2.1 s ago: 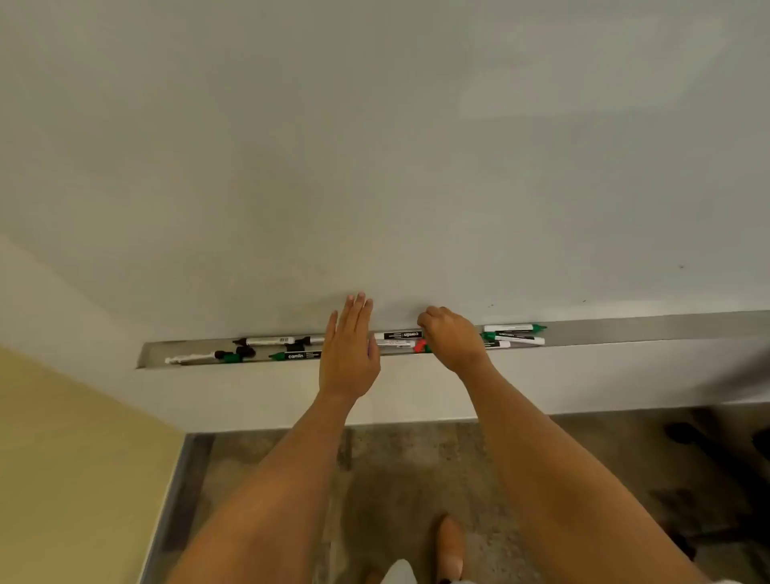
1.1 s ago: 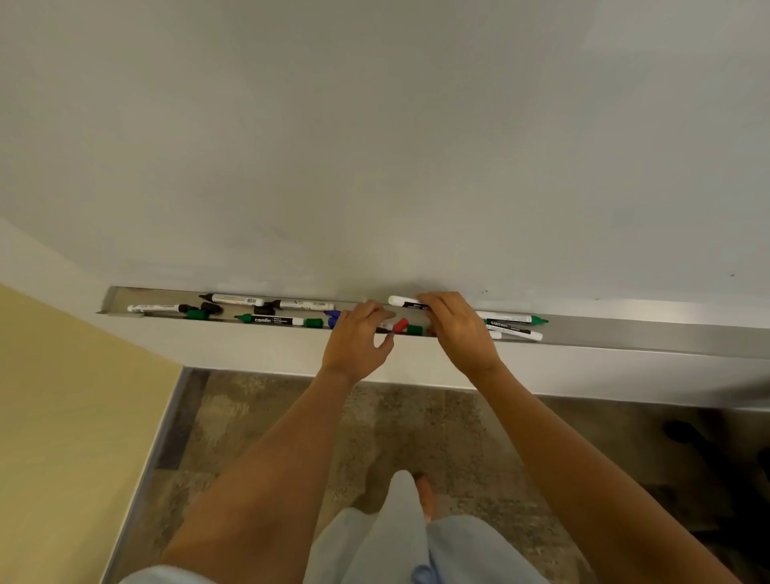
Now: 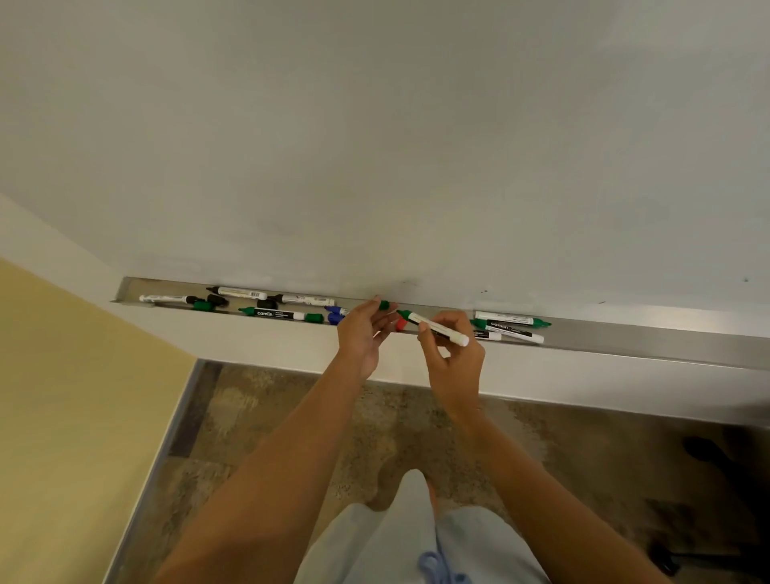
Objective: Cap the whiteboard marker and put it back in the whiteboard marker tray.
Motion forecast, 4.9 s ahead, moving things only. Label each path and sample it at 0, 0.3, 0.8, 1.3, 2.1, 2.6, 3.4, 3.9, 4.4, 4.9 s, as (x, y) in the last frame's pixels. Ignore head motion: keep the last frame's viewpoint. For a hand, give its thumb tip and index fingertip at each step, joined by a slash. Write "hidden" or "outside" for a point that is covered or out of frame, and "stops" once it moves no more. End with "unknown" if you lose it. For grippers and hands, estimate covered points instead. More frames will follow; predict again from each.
green whiteboard marker: (436, 328) (414, 331) (396, 328) (389, 310) (395, 315) stops
green marker cap: (384, 306) (387, 311) (376, 312) (368, 302) (367, 310) stops
green whiteboard marker: (273, 313) (273, 313) (273, 313) (273, 313) (273, 313) (271, 314) (439, 295) (485, 312) (472, 317) (449, 322)
green marker cap: (430, 321) (430, 321) (430, 321) (430, 321) (430, 321) (430, 321) (430, 321) (441, 315) (432, 305) (421, 315)
left hand: (379, 301)/(388, 304) (382, 304)/(391, 309) (370, 305)/(372, 309) (351, 303)/(357, 304) (265, 355)/(263, 347) (249, 363)/(252, 351) (413, 311)/(413, 306) (440, 318)/(441, 312) (425, 308)/(429, 302) (410, 316)/(418, 308)
right hand: (421, 326)/(429, 323) (403, 333)/(408, 323) (391, 332)/(394, 320) (390, 317)/(391, 308) (298, 320)/(291, 305) (285, 315)/(282, 301) (451, 308)/(451, 300) (493, 323)/(493, 315) (494, 333)/(493, 317) (466, 334)/(465, 322)

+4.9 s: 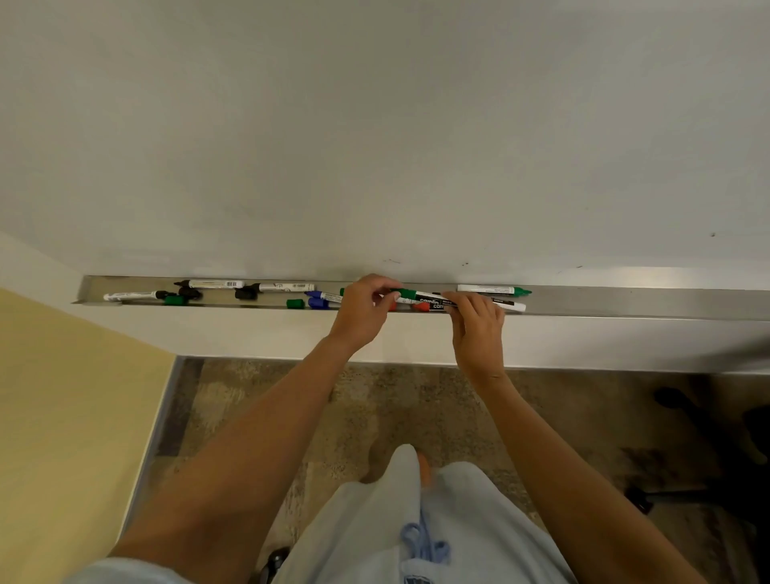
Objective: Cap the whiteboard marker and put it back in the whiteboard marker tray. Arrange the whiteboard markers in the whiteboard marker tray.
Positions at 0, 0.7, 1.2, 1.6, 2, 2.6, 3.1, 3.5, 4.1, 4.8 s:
green whiteboard marker: (432, 297) (378, 297) (372, 284) (385, 288) stops
green marker cap: (403, 293) (363, 281) (348, 282) (359, 285) stops
green whiteboard marker: (500, 303) (500, 303) (500, 303) (500, 303) (482, 296) (488, 293) (428, 291) (374, 294) (372, 297) (354, 308)
green marker cap: (295, 303) (295, 303) (295, 303) (295, 303) (294, 303) (296, 301) (310, 295) (324, 295) (341, 298) (336, 297)
left hand: (393, 295)/(400, 286) (351, 271)/(353, 268) (307, 277)/(308, 273) (290, 305)/(286, 295) (293, 308)/(290, 296) (288, 303)/(293, 296) (308, 300)/(311, 289) (325, 304)/(331, 289) (338, 304)/(344, 289) (325, 292)/(331, 286)
right hand: (449, 308)/(447, 296) (376, 305)/(378, 289) (380, 290)/(377, 280) (396, 299)/(394, 288) (482, 296)/(480, 290) (506, 300)/(498, 291) (434, 300)/(427, 286) (393, 304)/(383, 287) (391, 308)/(383, 293) (353, 314)/(354, 300)

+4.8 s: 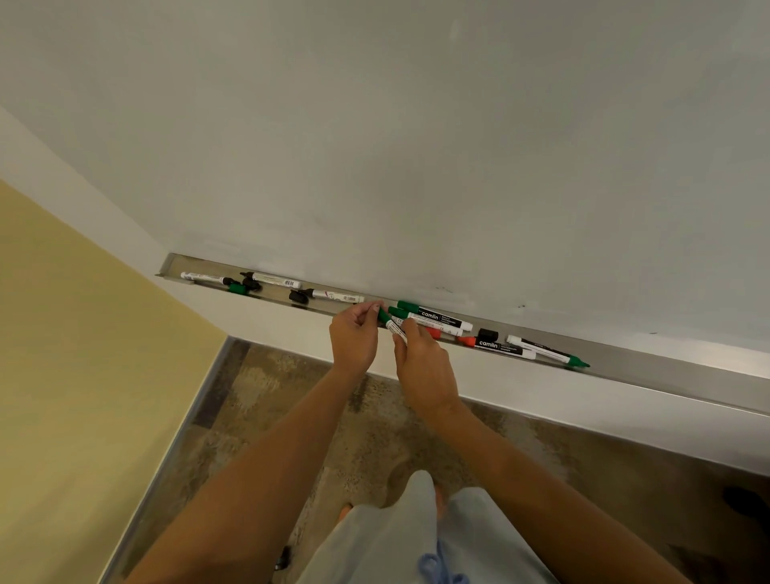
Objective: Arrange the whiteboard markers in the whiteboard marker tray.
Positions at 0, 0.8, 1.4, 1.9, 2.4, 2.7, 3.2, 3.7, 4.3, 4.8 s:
green whiteboard marker: (399, 330) (401, 335) (386, 301) (340, 293) stops
green marker cap: (384, 315) (381, 317) (360, 291) (313, 284) (309, 284) (307, 284) stops
black whiteboard marker with red print: (334, 295) (334, 295) (325, 286) (244, 270) (208, 273) (205, 281) (209, 282) (214, 284) (227, 294) (282, 290)
black marker cap: (298, 297) (298, 297) (298, 297) (298, 297) (298, 297) (295, 297) (274, 296) (264, 298) (266, 311) (316, 294)
left hand: (374, 308)/(381, 303) (330, 307)/(335, 291) (320, 301)/(332, 285) (252, 280)/(254, 272) (218, 279)/(191, 264) (215, 286)/(192, 278) (222, 289)/(198, 277) (230, 288)/(208, 276) (243, 296)/(225, 286) (252, 303)/(241, 297)
right hand: (397, 335)/(401, 321) (406, 346)/(408, 329) (397, 321)/(398, 305) (355, 307)/(350, 295) (290, 296)/(294, 291) (294, 300)/(296, 286) (273, 300)/(275, 293) (269, 303)/(269, 294) (275, 314)/(278, 309) (324, 299)/(324, 293)

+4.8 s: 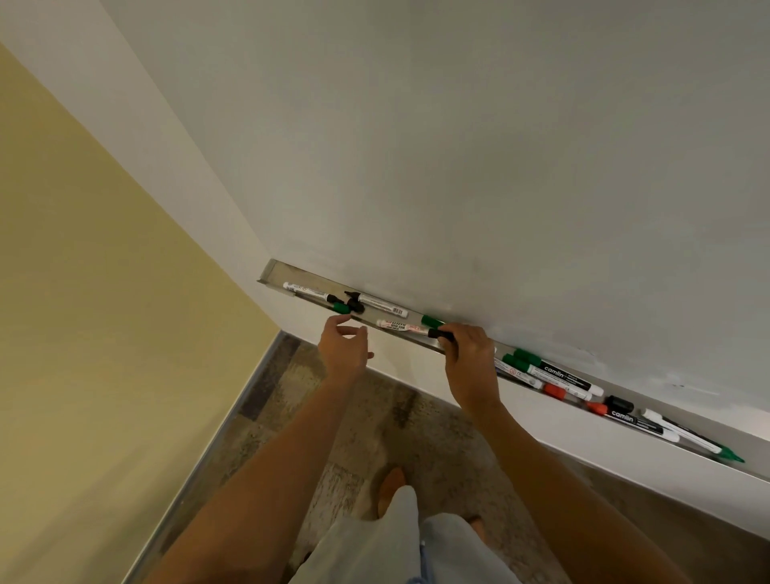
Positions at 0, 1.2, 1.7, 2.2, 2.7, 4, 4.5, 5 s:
black whiteboard marker: (378, 303) (380, 292) (377, 313) (373, 314) (369, 317) (363, 303) (381, 312) (381, 312)
black marker cap: (355, 306) (362, 301) (352, 290) (360, 294) (361, 303) (345, 297) stops
black whiteboard marker: (310, 293) (310, 293) (310, 293) (310, 293) (310, 293) (313, 292) (387, 299) (515, 355)
left hand: (363, 329)/(349, 319) (356, 300)/(363, 296) (345, 285)/(350, 285) (349, 291)/(357, 287) (352, 294)/(357, 294) (306, 292)/(319, 289) (384, 312)/(392, 304) (519, 365)/(523, 356)
right hand: (444, 339)/(443, 331) (389, 304)/(389, 298) (373, 321)/(375, 312) (368, 318)/(371, 315) (361, 312)/(364, 317) (373, 314)/(376, 309) (520, 350)/(522, 347) (635, 409)/(628, 396)

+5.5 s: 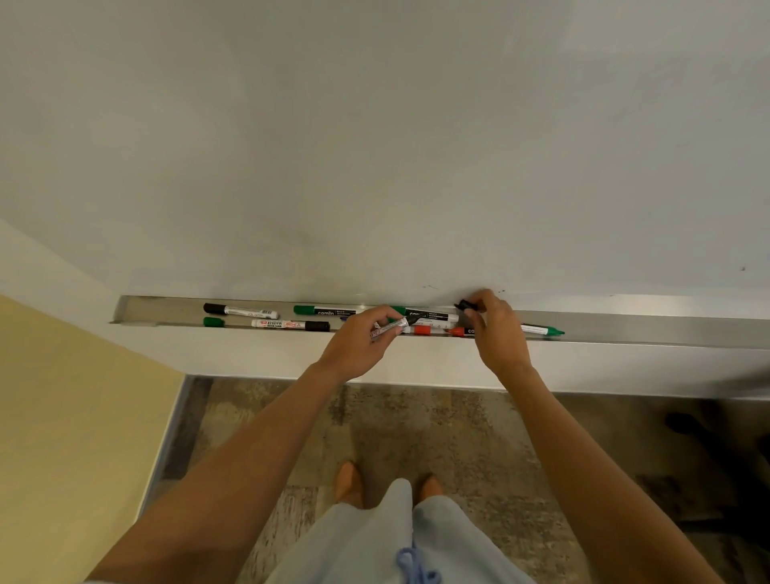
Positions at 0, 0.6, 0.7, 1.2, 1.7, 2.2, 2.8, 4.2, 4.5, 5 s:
black whiteboard marker: (390, 326) (393, 327) (392, 324) (388, 323) (398, 337) (507, 313) stops
black marker cap: (467, 305) (420, 316) (416, 314) (406, 319) (414, 336) (534, 316) hidden (531, 316) stops
red whiteboard marker: (476, 331) (476, 331) (476, 331) (476, 331) (476, 331) (476, 331) (486, 332) (467, 333) (445, 341) (419, 335)
red marker cap: (422, 330) (422, 330) (422, 330) (422, 330) (422, 330) (422, 330) (423, 330) (437, 329) (425, 321) (405, 319)
left hand: (402, 325)/(406, 320) (405, 322)/(406, 322) (411, 319)/(399, 335) (419, 316)/(378, 347) (432, 333)/(398, 354) (409, 323)/(405, 315) (431, 329)/(426, 327) (439, 334)/(440, 322) (424, 315)/(422, 308) (397, 307)/(406, 310)
right hand: (469, 309)/(467, 304) (430, 316)/(423, 309) (424, 317)/(418, 309) (396, 337)/(389, 324) (404, 347)/(400, 333) (517, 319)/(519, 313) (494, 330)/(496, 321) (463, 340)/(461, 325) (435, 340)/(436, 332) (413, 333)/(410, 336)

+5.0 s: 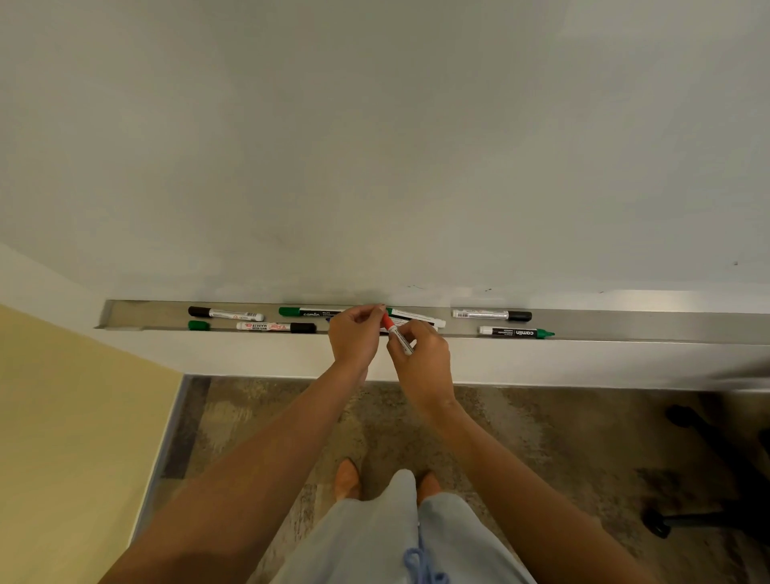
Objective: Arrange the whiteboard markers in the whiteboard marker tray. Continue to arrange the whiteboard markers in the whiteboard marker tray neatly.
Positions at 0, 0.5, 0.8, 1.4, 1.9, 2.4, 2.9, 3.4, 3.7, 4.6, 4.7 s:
red whiteboard marker: (399, 337) (376, 337) (413, 323) (482, 324) (478, 333) stops
red marker cap: (387, 320) (367, 323) (391, 313) (461, 323) (457, 331) stops
green whiteboard marker: (516, 332) (516, 332) (516, 332) (511, 333) (506, 334) (408, 324) (342, 314) (326, 307) (309, 312) (295, 338) (294, 338)
green marker cap: (199, 325) (199, 325) (199, 325) (199, 325) (199, 325) (199, 325) (198, 324) (233, 318) (260, 313) (284, 315) (284, 318)
left hand: (380, 308)/(388, 311) (361, 309)/(368, 310) (377, 304)/(378, 297) (340, 322)/(347, 314) (323, 327)/(331, 319) (242, 323)/(231, 311) (205, 324)/(188, 321) (229, 304)/(236, 320) (254, 309)/(264, 306) (272, 311)/(281, 308) (274, 312)/(283, 312)
right hand: (396, 335)/(393, 338) (374, 330)/(372, 336) (420, 327)/(422, 319) (490, 331)/(492, 327) (490, 339)/(489, 329) (394, 327)/(392, 316) (334, 317)/(330, 308) (342, 294)/(347, 292) (338, 303)/(340, 296) (295, 339)/(295, 324) (292, 339)/(292, 324)

